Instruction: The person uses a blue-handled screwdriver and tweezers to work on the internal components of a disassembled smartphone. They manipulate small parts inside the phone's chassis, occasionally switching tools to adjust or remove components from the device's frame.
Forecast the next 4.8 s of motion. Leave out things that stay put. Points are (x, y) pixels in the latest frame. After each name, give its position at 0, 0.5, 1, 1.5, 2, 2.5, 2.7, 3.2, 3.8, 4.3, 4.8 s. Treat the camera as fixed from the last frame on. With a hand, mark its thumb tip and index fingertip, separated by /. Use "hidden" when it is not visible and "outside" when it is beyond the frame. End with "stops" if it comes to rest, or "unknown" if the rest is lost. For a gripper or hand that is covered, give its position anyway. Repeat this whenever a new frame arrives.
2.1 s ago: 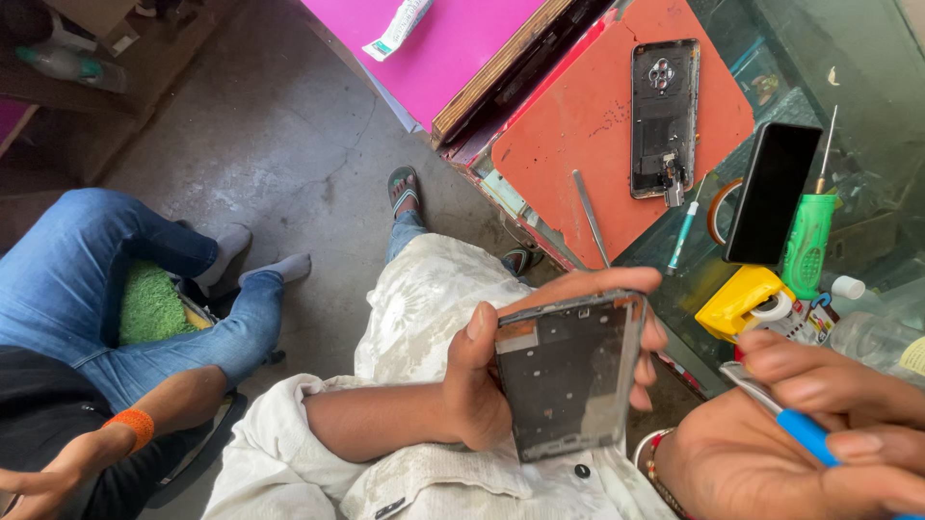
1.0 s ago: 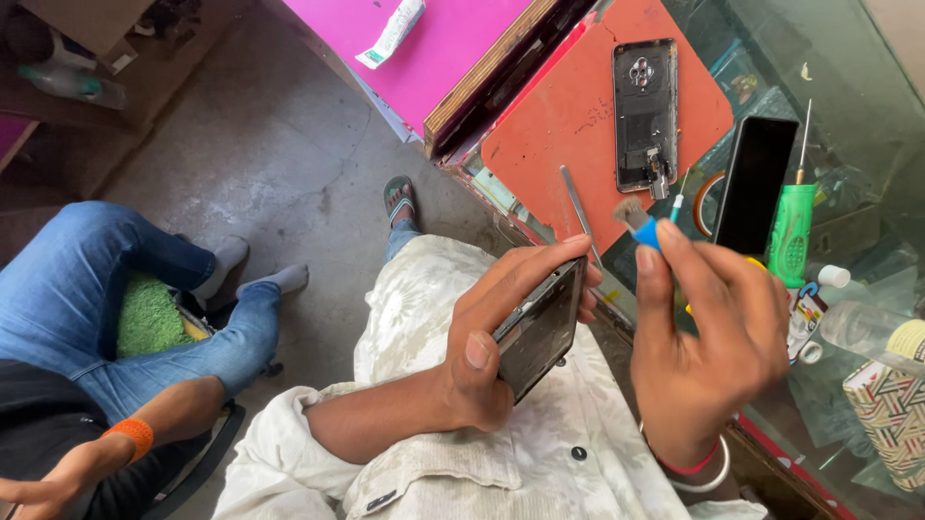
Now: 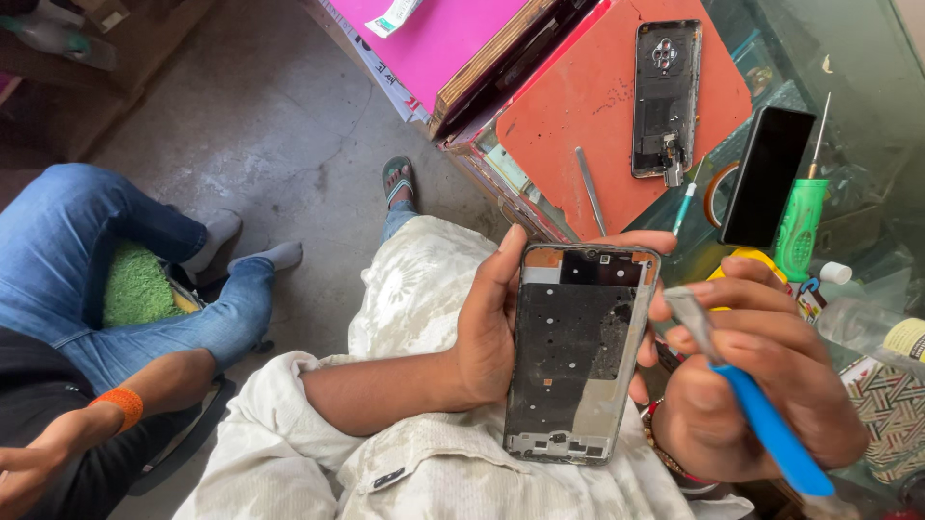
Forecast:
smartphone chassis frame: (577, 354) (570, 367) (571, 369) (571, 363) (575, 359) (570, 364) (573, 355) (566, 362) (571, 349) (596, 326) (520, 159)
blue-handled scraper and brush tool: (754, 407) (705, 387) (699, 368) (703, 357) (693, 357) (661, 384) (683, 354) (662, 388) (666, 387) (751, 266) (616, 257)
left hand: (511, 216)/(649, 258) (551, 251)/(632, 264) (569, 250)/(642, 257) (569, 245)/(638, 252) (569, 247)/(634, 264) (565, 241)/(614, 276) (565, 241)/(618, 278) (562, 239)/(623, 264) (578, 232)/(649, 259) (589, 203)/(667, 245) (525, 185)/(521, 162)
right hand: (721, 374)/(750, 333) (629, 319)/(646, 292) (620, 329)/(626, 297) (615, 315)/(623, 288) (605, 322)/(612, 301) (586, 354)/(590, 332) (589, 329)/(599, 303) (574, 350)/(583, 330) (573, 357)/(583, 336) (673, 228)/(716, 217) (577, 241)/(606, 222)

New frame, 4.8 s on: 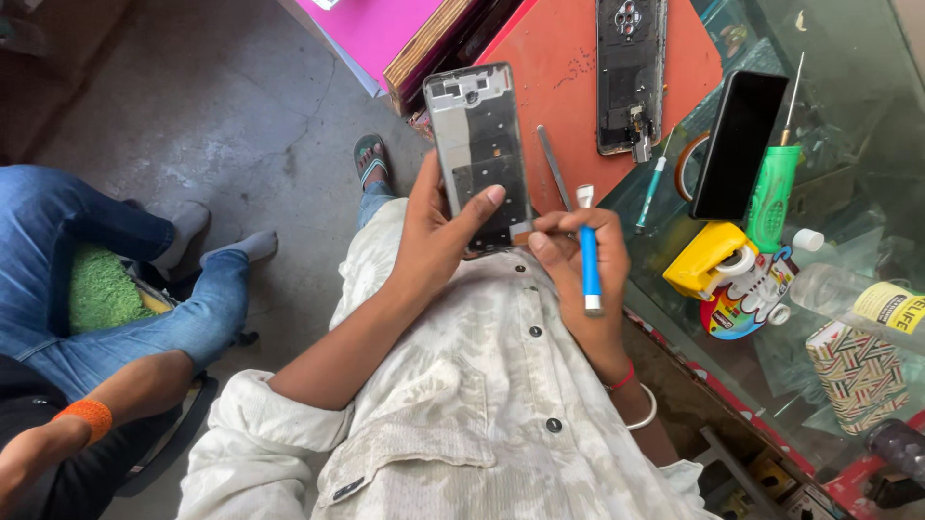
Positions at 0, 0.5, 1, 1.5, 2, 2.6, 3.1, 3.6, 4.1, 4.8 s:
smartphone chassis frame: (480, 152) (461, 129) (459, 124) (459, 118) (460, 114) (460, 111) (461, 116) (474, 121) stops
blue-handled scraper and brush tool: (590, 257) (562, 232) (540, 237) (538, 222) (539, 207) (527, 159) (527, 164) (542, 127) (541, 113) (531, 195)
left hand: (486, 183)/(483, 154) (484, 156)/(445, 117) (481, 155)/(444, 112) (480, 151)/(443, 111) (479, 154)/(444, 110) (481, 153)/(444, 110) (480, 160)/(443, 110) (484, 170)/(457, 127) stops
right hand: (548, 241)/(578, 218) (541, 214)/(553, 196) (519, 218)/(527, 197) (514, 198)/(520, 179) (510, 177)/(516, 160) (506, 154)/(512, 135) (501, 146)/(506, 126) (511, 118)/(517, 100) (507, 103)/(512, 87) (503, 166)/(505, 147)

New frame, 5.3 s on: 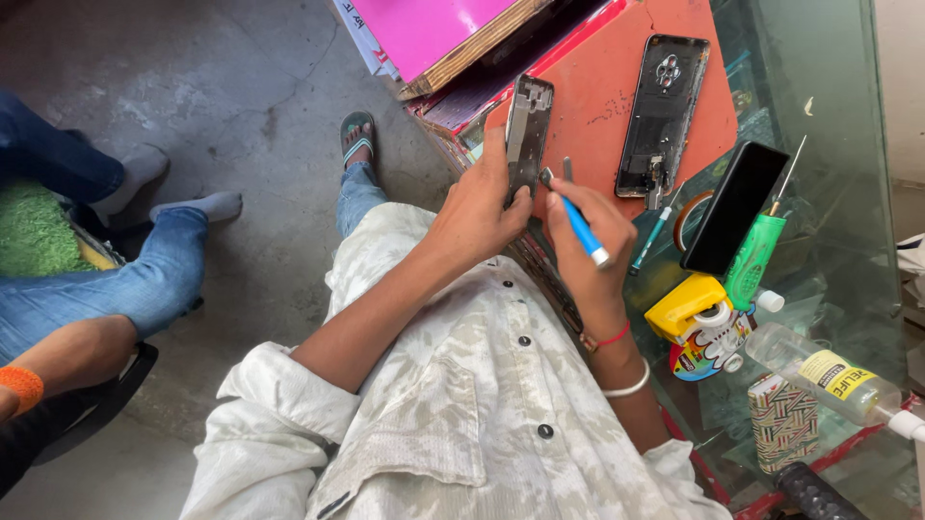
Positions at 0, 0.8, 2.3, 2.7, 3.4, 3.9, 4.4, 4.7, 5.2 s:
smartphone chassis frame: (528, 139) (528, 137) (529, 137) (530, 129) (527, 123) (528, 121) (531, 115) (532, 123) (531, 124)
blue-handled scraper and brush tool: (578, 225) (639, 102) (595, 90) (605, 63) (579, 83) (572, 104) (589, 71) (585, 89) (574, 137)
right hand: (553, 196)/(558, 182) (581, 103)/(599, 85) (564, 109)/(570, 96) (565, 85)/(586, 58) (551, 102)/(558, 81) (551, 105)/(559, 87) (559, 99)/(568, 82) (558, 113)/(565, 98) (552, 138)/(558, 122)

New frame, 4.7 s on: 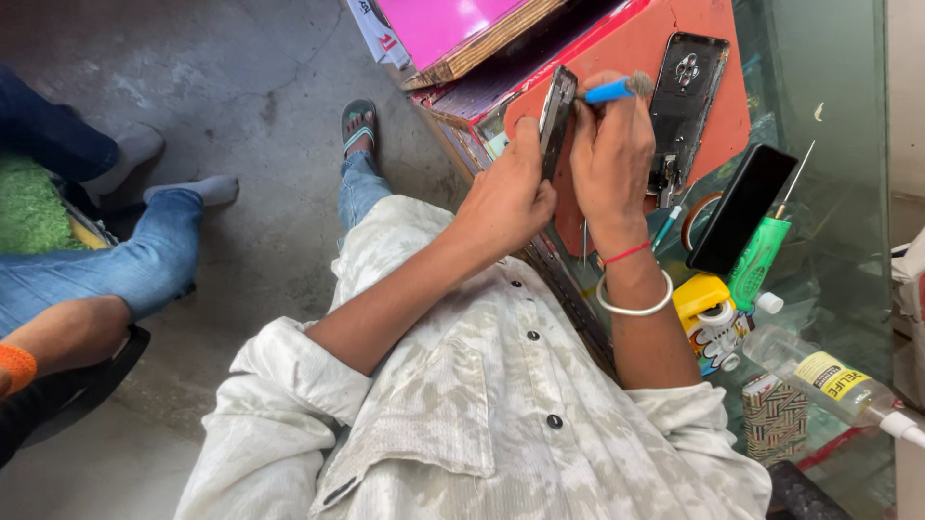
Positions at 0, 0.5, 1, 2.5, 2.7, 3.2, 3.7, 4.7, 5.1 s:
blue-handled scraper and brush tool: (610, 91) (597, 138) (610, 117) (601, 147) (581, 213) (569, 252) (636, 261) (624, 202) (616, 232)
left hand: (541, 186)/(530, 144) (543, 183)/(531, 145) (546, 182)/(530, 143) (546, 188)/(533, 146) (546, 185)/(531, 144) (546, 180)/(531, 138) (548, 172)/(530, 115) (549, 169)/(528, 106) (548, 162)/(527, 94)
right hand: (581, 113)/(590, 99) (574, 137)/(583, 122) (577, 137)/(587, 123) (571, 164)/(581, 150) (562, 206)/(565, 189) (555, 233)/(560, 218) (592, 244)/(604, 235) (583, 188)/(594, 175) (576, 209)/(579, 199)

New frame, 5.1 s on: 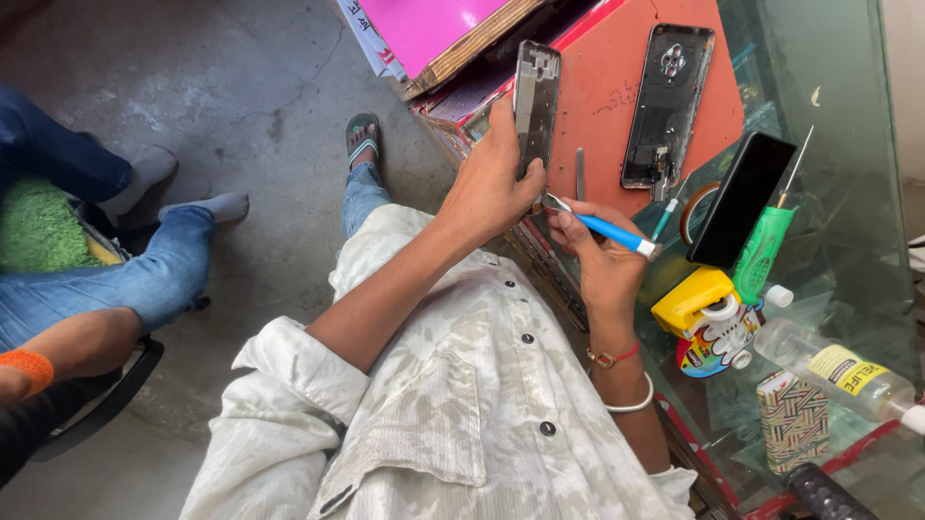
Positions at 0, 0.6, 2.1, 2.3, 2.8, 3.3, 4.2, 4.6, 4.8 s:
smartphone chassis frame: (535, 116) (539, 116) (537, 112) (536, 110) (536, 113) (533, 112) (531, 121) (533, 137) (525, 141)
blue-handled scraper and brush tool: (607, 230) (617, 184) (601, 174) (604, 179) (616, 98) (606, 121) (596, 141) (676, 146) (612, 135)
left hand: (536, 163)/(513, 98) (540, 164)/(516, 98) (537, 164)/(515, 112) (536, 162)/(513, 101) (536, 166)/(514, 111) (535, 166)/(511, 114) (535, 168)/(511, 121) (539, 170)/(517, 102) (537, 171)/(518, 102)
right hand: (567, 209)/(570, 199) (576, 176)/(589, 160) (559, 162)/(580, 157) (559, 170)/(580, 165) (567, 98)/(588, 94) (557, 112)/(575, 108) (559, 122)/(576, 118) (619, 163)/(628, 170) (600, 166)/(623, 186)

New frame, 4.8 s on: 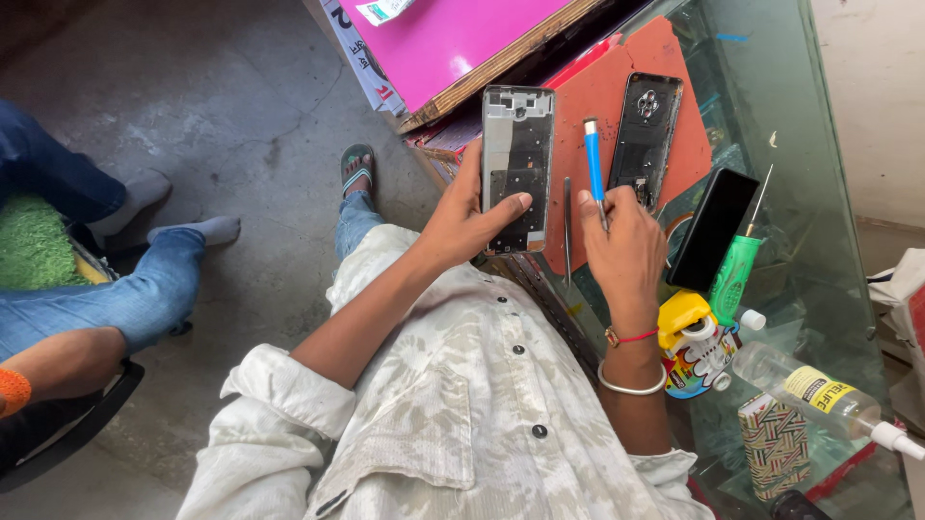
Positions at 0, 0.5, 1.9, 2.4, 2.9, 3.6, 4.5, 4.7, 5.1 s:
smartphone chassis frame: (516, 169) (538, 178) (543, 184) (584, 235) (600, 257) (587, 232) (542, 185) (568, 209) (581, 235)
blue-handled scraper and brush tool: (594, 166) (591, 165) (668, 204) (717, 266) (716, 273) (701, 274) (653, 332) (658, 292) (735, 259)
left hand: (528, 196)/(509, 135) (546, 218)/(529, 136) (493, 174)/(554, 158) (536, 229)/(587, 193) (564, 262)/(604, 220) (551, 252)/(593, 211) (496, 182)/(570, 182) (523, 188)/(586, 206) (539, 201)/(597, 236)
right hand: (584, 194)/(605, 212) (569, 254)/(584, 245) (692, 222)/(704, 222) (708, 262)/(743, 239) (712, 250)/(729, 227) (687, 246)/(686, 240) (617, 314)/(617, 298) (637, 275)/(639, 260) (697, 254)/(702, 244)

